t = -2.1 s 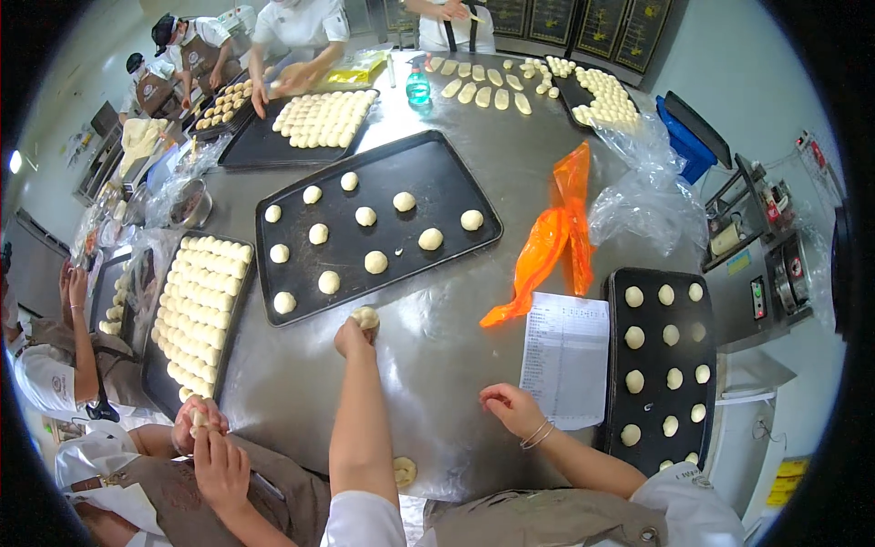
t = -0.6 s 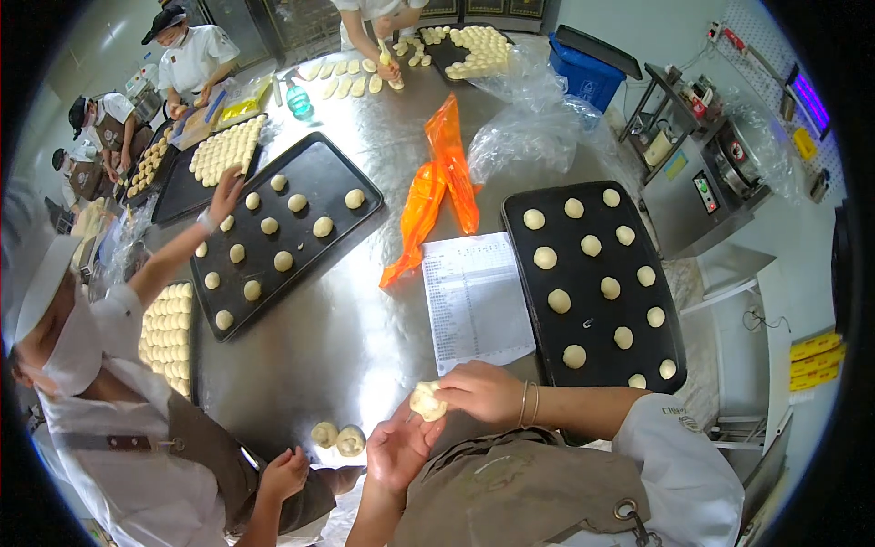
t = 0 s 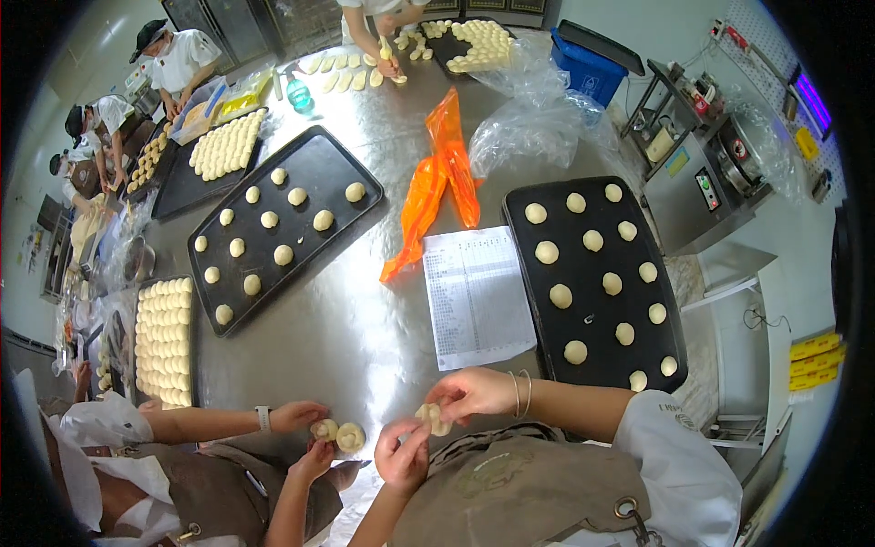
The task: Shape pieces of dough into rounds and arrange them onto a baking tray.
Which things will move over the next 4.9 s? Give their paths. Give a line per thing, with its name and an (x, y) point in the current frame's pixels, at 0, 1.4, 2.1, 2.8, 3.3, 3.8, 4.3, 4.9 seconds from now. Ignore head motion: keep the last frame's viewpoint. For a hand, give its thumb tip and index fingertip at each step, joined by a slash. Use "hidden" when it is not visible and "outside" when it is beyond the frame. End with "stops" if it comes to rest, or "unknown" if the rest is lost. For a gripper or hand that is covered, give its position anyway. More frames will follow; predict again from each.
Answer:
round dough piece: (433, 417) (417, 402) (424, 407) (417, 410) (385, 332) (328, 172) stops
left hand: (422, 431)/(427, 425) (419, 423)/(416, 418) (424, 428)/(410, 414) (410, 435)/(382, 400) (407, 352)/(386, 318) (328, 186)/(321, 174) (324, 196)/(321, 166) (348, 462)/(341, 455)
right hand: (443, 419)/(426, 402) (428, 421)/(430, 408) (441, 421)/(437, 411) (435, 419)/(434, 412) (390, 327)/(389, 327) (468, 291)/(463, 288) (487, 301)/(482, 298) (400, 429)/(398, 426)

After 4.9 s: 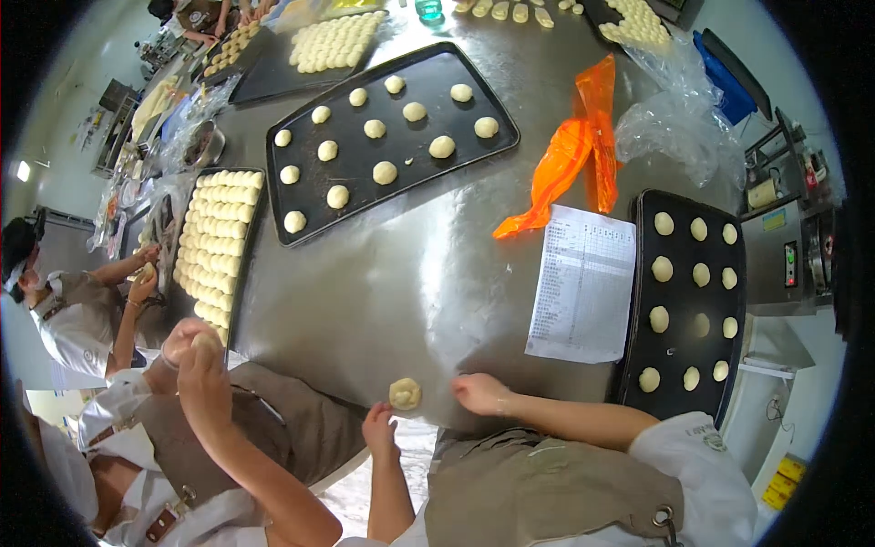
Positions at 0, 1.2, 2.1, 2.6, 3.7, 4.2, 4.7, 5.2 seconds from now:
round dough piece: (405, 394) (404, 391) (539, 438) (590, 424) (575, 431) (552, 442) (531, 452) (587, 461)
left hand: (385, 410)/(379, 400) (391, 384)/(390, 375) (494, 418)/(517, 402) (542, 418)/(559, 390) (535, 428)/(547, 422) (516, 442)/(523, 437) (494, 468)/(515, 461) (583, 471)/(580, 430)
right hand: (454, 395)/(452, 389) (491, 373)/(488, 368) (540, 423)/(543, 415) (569, 418)/(567, 409) (564, 433)/(572, 423) (543, 456)/(549, 446) (534, 461)/(534, 457) (601, 474)/(606, 459)

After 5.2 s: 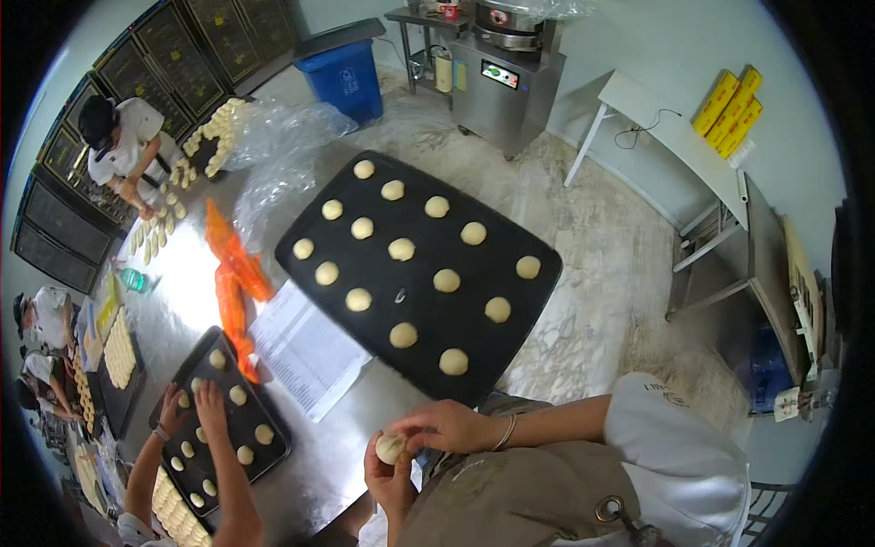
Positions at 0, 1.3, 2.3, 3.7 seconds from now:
round dough piece: (391, 447) (450, 324) (455, 326) (461, 312)
round dough ball: (446, 280) (446, 280) (441, 274) (458, 265)
left hand: (409, 453)/(379, 430) (467, 378)/(444, 356) (466, 335)/(444, 310) (362, 339)/(359, 333)
right hand: (410, 445)/(399, 433) (494, 333)/(493, 315) (454, 283)/(431, 265) (516, 342)/(522, 349)

